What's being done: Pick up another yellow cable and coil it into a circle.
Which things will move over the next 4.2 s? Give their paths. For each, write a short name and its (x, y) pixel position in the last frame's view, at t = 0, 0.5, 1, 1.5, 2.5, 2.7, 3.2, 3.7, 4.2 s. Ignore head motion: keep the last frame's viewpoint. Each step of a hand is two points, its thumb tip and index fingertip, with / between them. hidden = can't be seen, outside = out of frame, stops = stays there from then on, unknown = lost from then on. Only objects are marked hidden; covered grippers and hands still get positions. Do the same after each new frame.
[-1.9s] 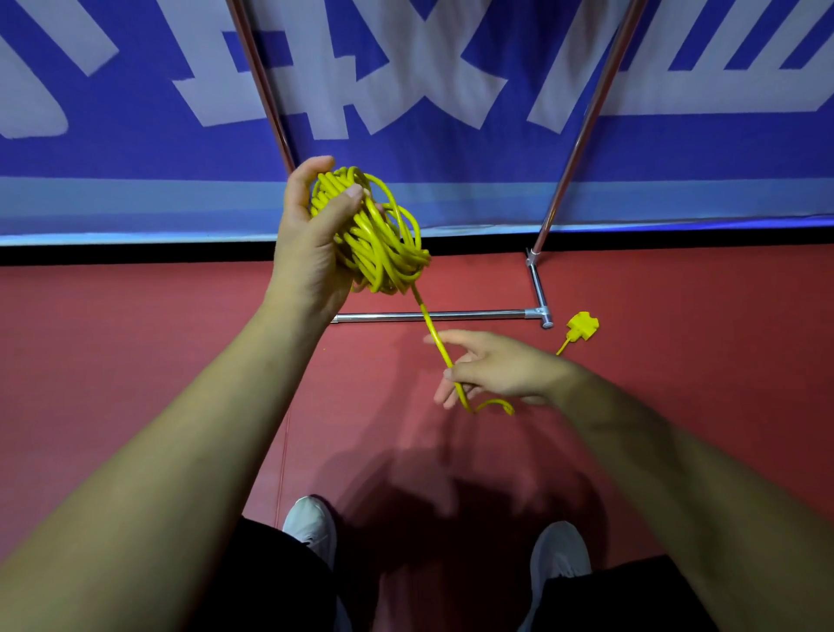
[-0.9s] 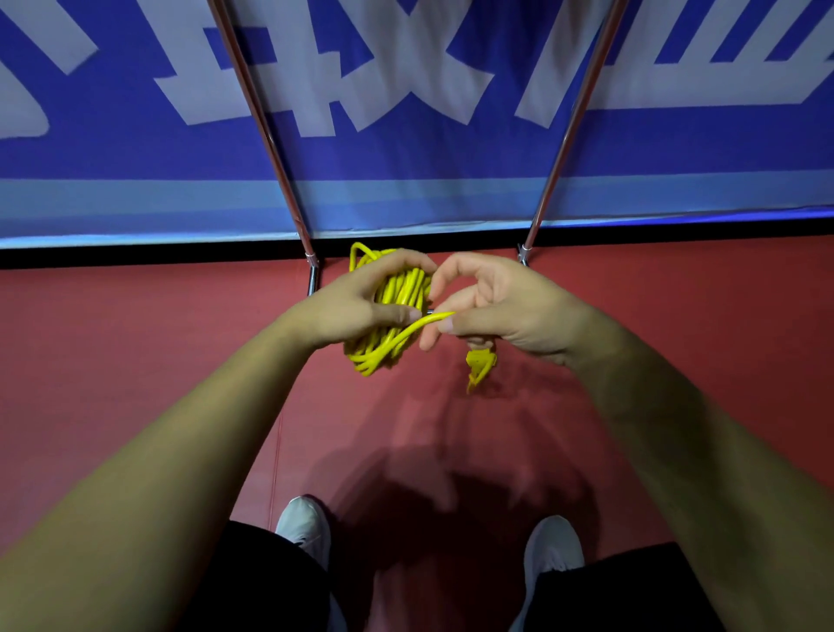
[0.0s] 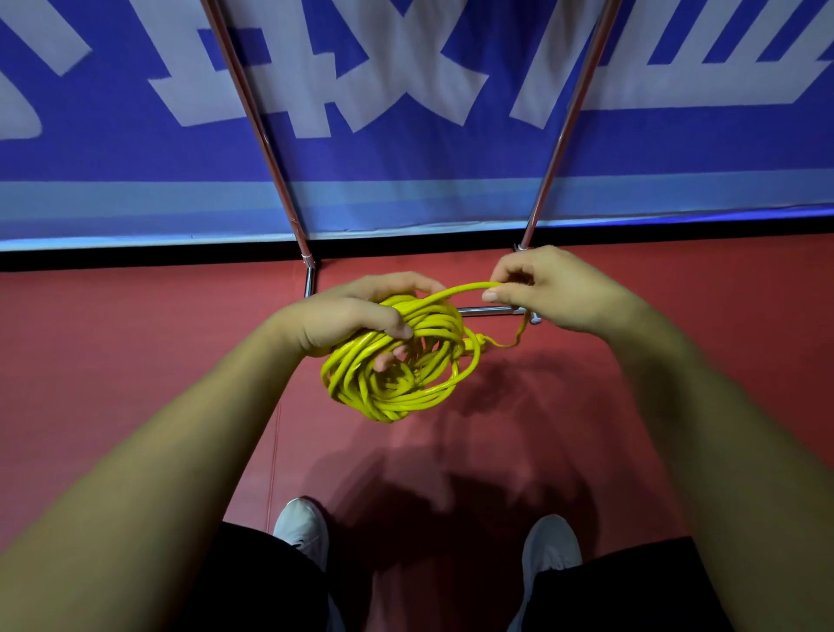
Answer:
yellow extension cable: (397, 354) (410, 300) (393, 265) (346, 227) (368, 298) (382, 339) (402, 361) (412, 339) (394, 302)
left hand: (406, 337)/(445, 301) (398, 257)/(422, 228) (359, 219)/(364, 190) (331, 195)/(299, 159) (400, 295)/(403, 241) (414, 307)/(426, 283) (417, 362)/(448, 311) (423, 333)/(438, 283) (381, 286)/(392, 235)
right hand: (483, 296)/(495, 300) (479, 309)/(483, 324) (465, 340)/(454, 329) (433, 376)/(439, 383) (421, 332)/(407, 333) (423, 316)/(416, 313) (428, 315)/(447, 301) (446, 300)/(452, 289) (495, 301)/(492, 301)

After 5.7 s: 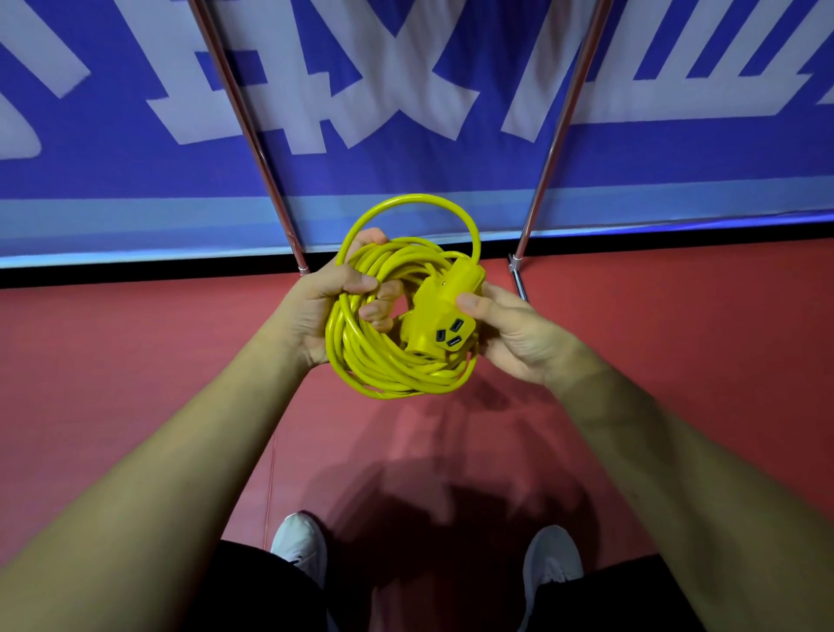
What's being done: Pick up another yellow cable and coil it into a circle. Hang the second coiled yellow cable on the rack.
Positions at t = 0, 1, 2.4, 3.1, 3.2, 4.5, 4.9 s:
yellow extension cable: (404, 313) (415, 318) (399, 360) (430, 412) (430, 403) (433, 305) (440, 295)
left hand: (381, 286)/(391, 244) (378, 235)/(404, 219) (413, 349)/(421, 300) (425, 394)/(444, 352) (425, 383)/(439, 335) (413, 294)/(419, 260) (429, 321)/(405, 257)
right hand: (456, 303)/(429, 285) (439, 301)/(429, 293) (442, 304)/(443, 271) (442, 331)/(419, 297) (445, 325)/(427, 314) (448, 296)/(454, 256) (455, 277)/(469, 252)

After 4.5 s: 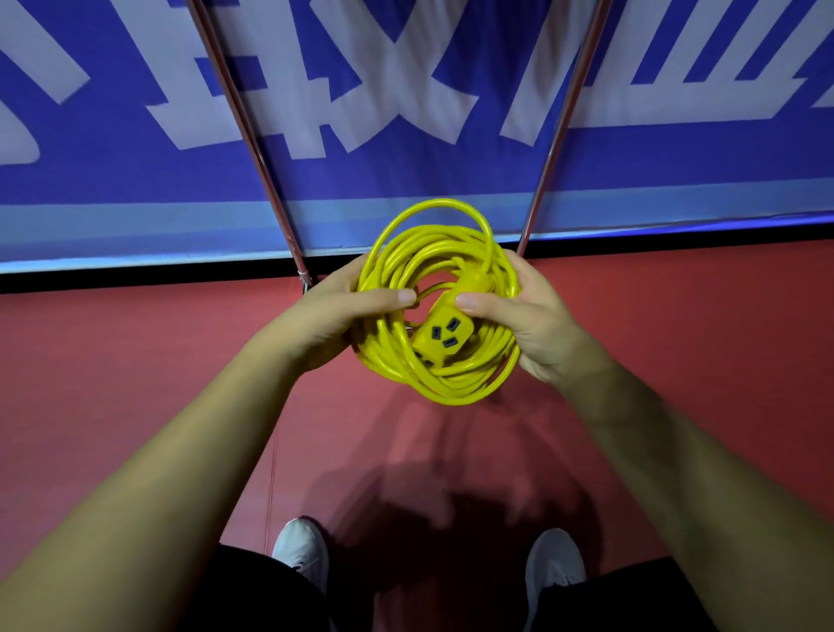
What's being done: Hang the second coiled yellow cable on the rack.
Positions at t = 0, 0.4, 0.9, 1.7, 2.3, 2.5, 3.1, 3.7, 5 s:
yellow extension cable: (437, 310) (444, 300) (437, 301) (447, 293) (442, 267) (444, 227) outside outside outside
left hand: (417, 300)/(422, 265) (433, 327)/(408, 262) (424, 333)/(407, 269) (442, 307)/(404, 267) (433, 259)/(384, 188) (420, 211)/(384, 138) outside outside outside
right hand: (451, 301)/(457, 261) (458, 282)/(472, 257) (447, 324)/(467, 254) (449, 306)/(477, 247) (436, 275)/(478, 218) (439, 234)/(507, 141) outside outside outside

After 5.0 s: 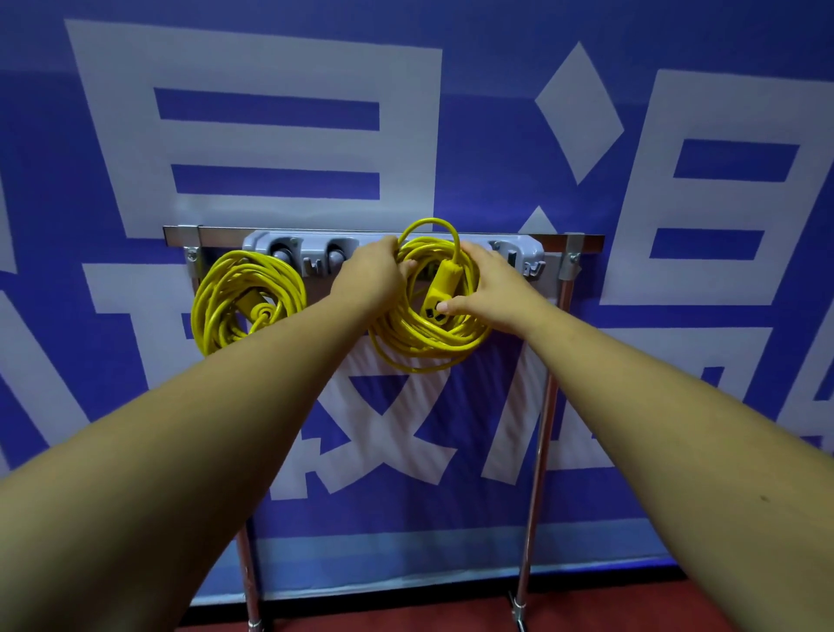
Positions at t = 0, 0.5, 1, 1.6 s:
left hand: (412, 258)/(399, 258) (415, 261)/(393, 260) (404, 244)/(389, 256) (408, 257)/(412, 235)
right hand: (428, 313)/(444, 251) (428, 312)/(463, 241) (456, 249)/(446, 250) (454, 252)/(446, 252)

